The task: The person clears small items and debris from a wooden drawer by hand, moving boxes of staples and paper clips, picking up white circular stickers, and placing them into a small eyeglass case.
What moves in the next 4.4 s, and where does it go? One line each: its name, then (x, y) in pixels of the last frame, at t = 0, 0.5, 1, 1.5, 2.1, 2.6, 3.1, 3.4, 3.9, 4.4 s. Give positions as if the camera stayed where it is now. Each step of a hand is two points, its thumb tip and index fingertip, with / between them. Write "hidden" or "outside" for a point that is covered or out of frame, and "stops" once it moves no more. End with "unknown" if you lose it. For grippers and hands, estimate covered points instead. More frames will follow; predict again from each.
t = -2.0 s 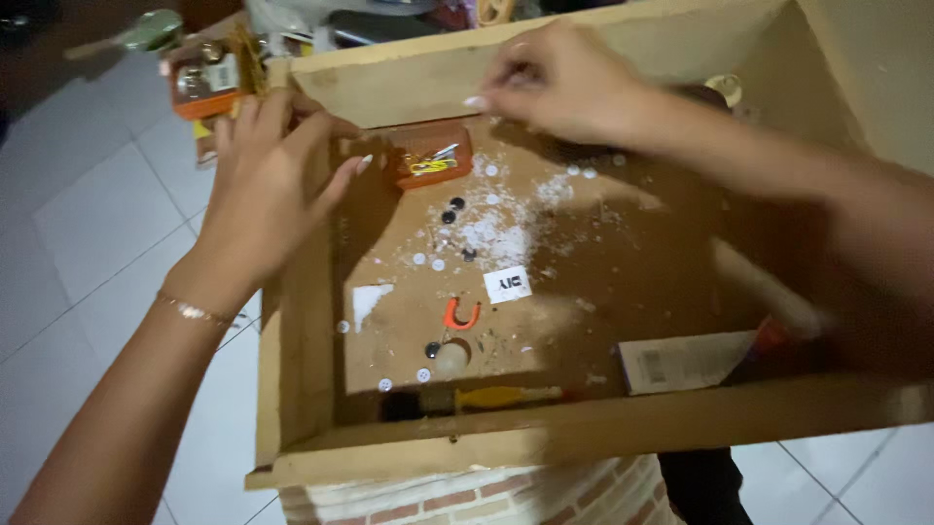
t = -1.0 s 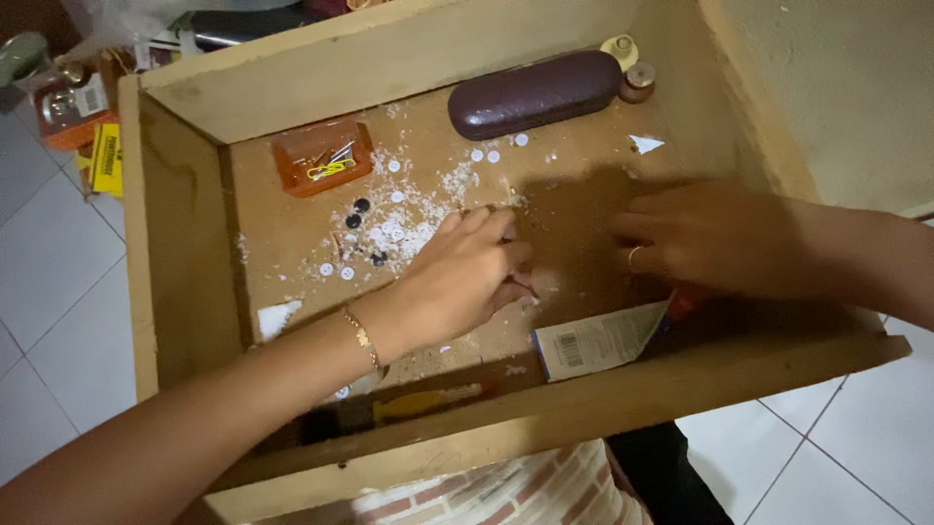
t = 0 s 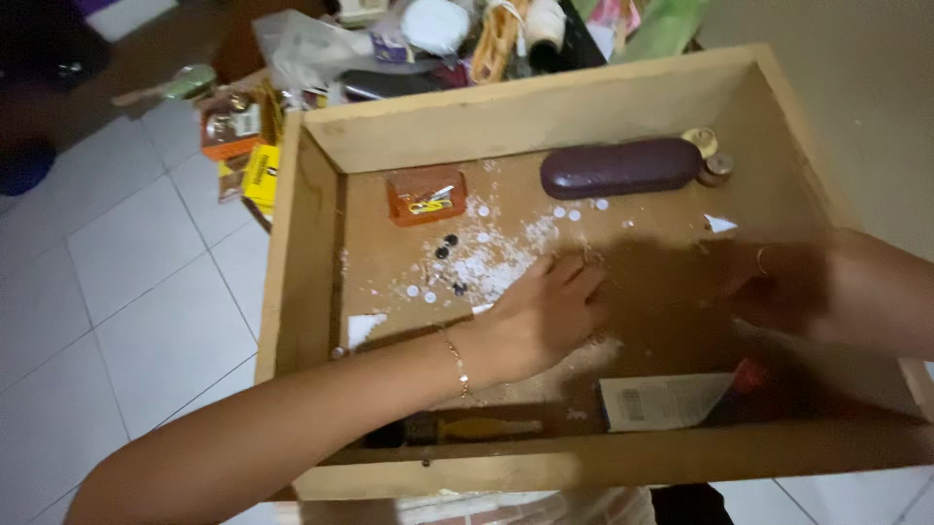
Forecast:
orange U-shaped plastic clip: (447, 346) (447, 346) (447, 346) (447, 346) (447, 346) (463, 360) (417, 192) (425, 184) stops
left hand: (587, 331)/(597, 315) (601, 333)/(611, 291) (587, 267)/(599, 262) (409, 174)/(397, 160) (421, 322)/(439, 304) (432, 357)/(458, 330) (394, 204)/(388, 193) (370, 169)/(371, 142) (410, 234)/(419, 176) (357, 271)/(370, 248)
right hand: (740, 310)/(721, 296) (738, 316)/(721, 301) (720, 312)/(699, 294) (660, 296)/(645, 280) (549, 350)/(524, 341) (550, 377)/(536, 360) (562, 354)/(549, 329) (578, 344)/(565, 322) (581, 317)/(569, 301) (586, 337)/(578, 325)

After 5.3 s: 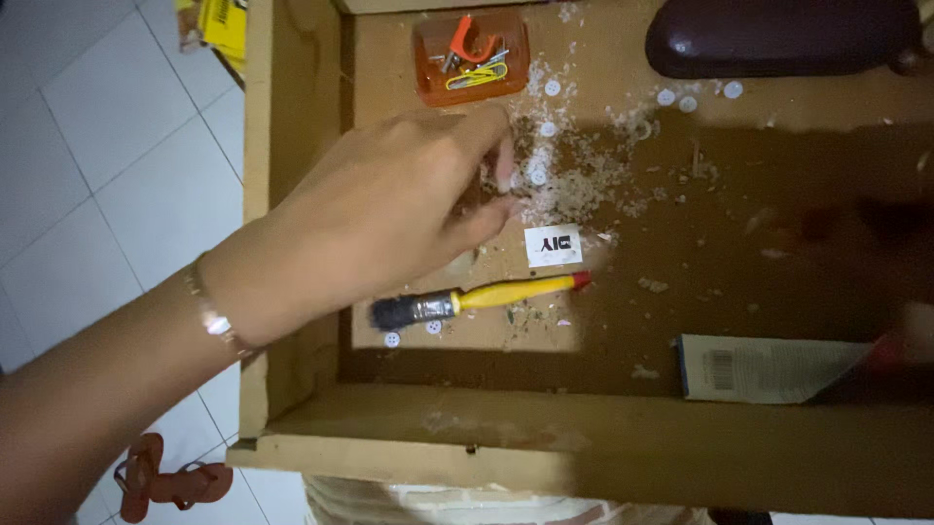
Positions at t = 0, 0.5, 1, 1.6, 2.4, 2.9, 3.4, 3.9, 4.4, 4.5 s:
dark purple eyeglass case: (781, 35) (781, 35) (781, 35) (781, 35) outside outside (496, 122) (447, 196) (450, 211) (434, 230)
flat card package with barcode: (776, 369) (776, 369) (776, 369) (784, 333) outside outside hidden outside outside outside
small whitish ball: (461, 262) (459, 251) (456, 239) hidden hidden hidden hidden hidden hidden hidden
left hand: (505, 221)/(494, 178) (461, 272)/(468, 231) (461, 248)/(473, 235) (650, 111)/(659, 32) (697, 13)/outside (591, 41)/outside (406, 131)/(421, 58) (373, 216)/(359, 145) (343, 224)/(364, 177) (324, 238)/(347, 193)
right hand: (732, 315)/(727, 299) (760, 310)/(766, 298) (863, 339)/(882, 330) (926, 376)/(915, 358) outside outside unknown

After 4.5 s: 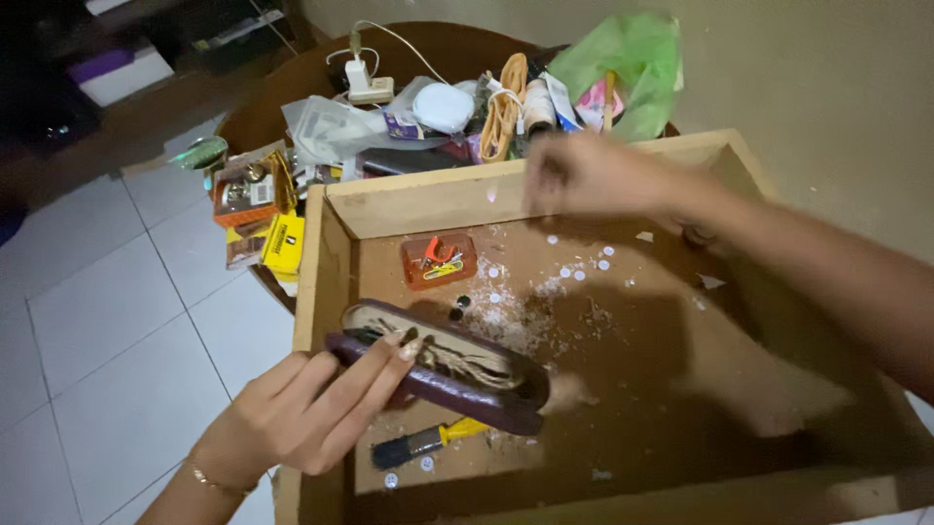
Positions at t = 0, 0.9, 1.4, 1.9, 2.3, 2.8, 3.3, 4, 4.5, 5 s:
dark purple eyeglass case: (442, 367) (439, 394) (437, 391) (434, 395) (429, 399) (433, 393) (456, 388) (481, 387) (472, 382) (513, 362)
left hand: (377, 374)/(398, 345) (379, 396)/(400, 372) (387, 402)/(399, 373) (382, 410)/(397, 378) (393, 417)/(392, 377) (399, 411)/(395, 373) (408, 407)/(421, 370) (438, 410)/(437, 361) (452, 400)/(447, 334) (481, 403)/(467, 336)
right hand: (545, 194)/(548, 193) (516, 244)/(530, 241) (503, 236)/(519, 234) (500, 332)/(511, 321) (482, 369)/(497, 356) (500, 306)/(512, 303) (464, 310)/(481, 304) (505, 336)/(501, 320) (507, 441)/(466, 336) (535, 348)/(520, 332)

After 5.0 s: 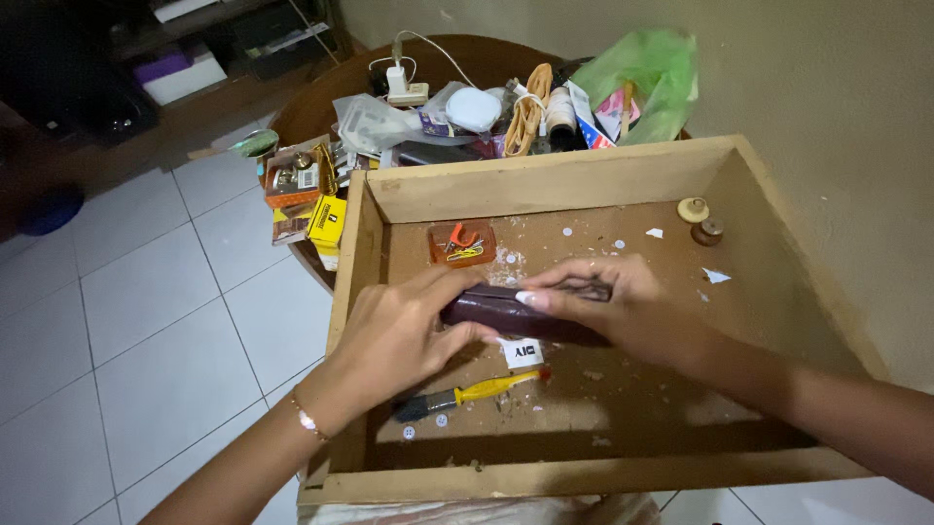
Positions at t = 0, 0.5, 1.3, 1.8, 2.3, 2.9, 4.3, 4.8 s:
orange plastic box of paper clips: (461, 244) (461, 244) (461, 244) (461, 244) (467, 247) (472, 232) (475, 193) (441, 152)
orange U-shaped plastic clip: (461, 236) (461, 236) (461, 236) (461, 236) (461, 236) (479, 222) (484, 181) (451, 139)
dark purple eyeglass case: (518, 312) (461, 88) (493, 106) (497, 99) stops
left hand: (489, 341)/(480, 286) (465, 115)/(421, 125) (507, 82)/(482, 131) (442, 171)/(426, 188) (461, 255)/(438, 217) (464, 263)/(442, 202) (468, 234)/(429, 176) (443, 194)/(394, 138)
right hand: (538, 302)/(526, 292) (674, 142)/(664, 151) (686, 160)/(674, 173) (592, 237)/(588, 238) (575, 240)/(573, 238) (574, 229)/(572, 231) (590, 217)/(587, 222) (613, 176)/(613, 181)

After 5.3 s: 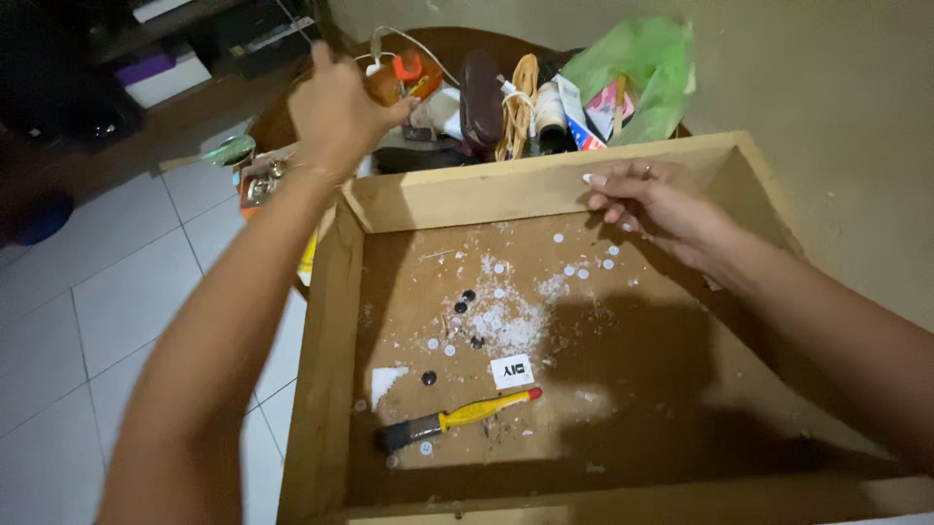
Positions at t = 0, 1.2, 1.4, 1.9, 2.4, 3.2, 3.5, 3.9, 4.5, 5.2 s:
orange plastic box of paper clips: (406, 80) (399, 123) stops
orange U-shaped plastic clip: (407, 67) (397, 113) stops
small whitish ball: hidden (197, 266) (220, 277) hidden hidden hidden hidden hidden hidden (213, 248)
yellow staple box: (299, 238) (299, 238) (299, 238) (284, 260) (315, 249) (312, 249) (314, 257) (303, 252) (295, 253) (278, 250)
left hand: (412, 108)/(350, 88) (167, 217)/(241, 233) (185, 228)/(259, 244) (180, 250)/(273, 237) (321, 262)/(295, 219) (316, 263)/(282, 227) (314, 266)/(291, 237) (306, 265)/(274, 230) (289, 256)/(291, 238) (280, 272)/(266, 234)
right hand: (600, 180)/(600, 188) (386, 204)/(395, 207) (279, 208)/(294, 205) (269, 219)/(273, 207) (281, 219)/(283, 212) (301, 224)/(296, 227) (304, 228)/(301, 226) (297, 229)/(291, 227) (303, 212)/(307, 202) (319, 206)/(322, 188)

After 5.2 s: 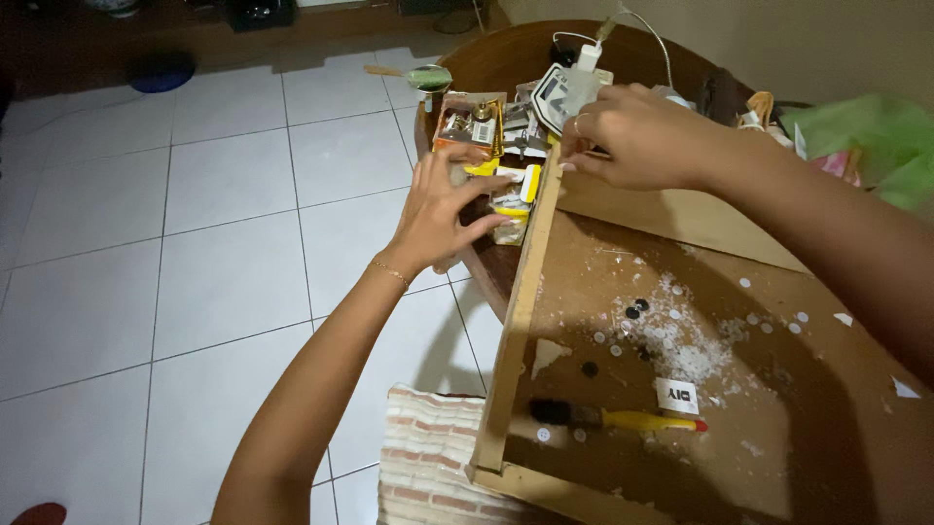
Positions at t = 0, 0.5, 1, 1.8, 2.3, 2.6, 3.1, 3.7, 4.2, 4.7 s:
small whitish ball: (457, 175) hidden hidden (474, 126) (485, 128) stops
yellow staple box: (512, 201) (519, 199) (534, 205) stops
left hand: (501, 223)/(505, 181) (508, 226)/(517, 193) (516, 152)/(519, 136) (476, 142)/(464, 87) (453, 177)/(415, 104) (436, 156)/(401, 122) (493, 134)/(486, 104) (678, 233)/(684, 161) (675, 212)/(686, 169) (663, 215)/(679, 173)
right hand: (573, 174)/(575, 156) (622, 191)/(624, 172) (643, 197)/(642, 180) (691, 202)/(689, 177) (800, 230)/(796, 189) (923, 290)/(927, 225) outside (849, 285)/(898, 222) (860, 283)/(908, 231) (860, 290)/(884, 243)

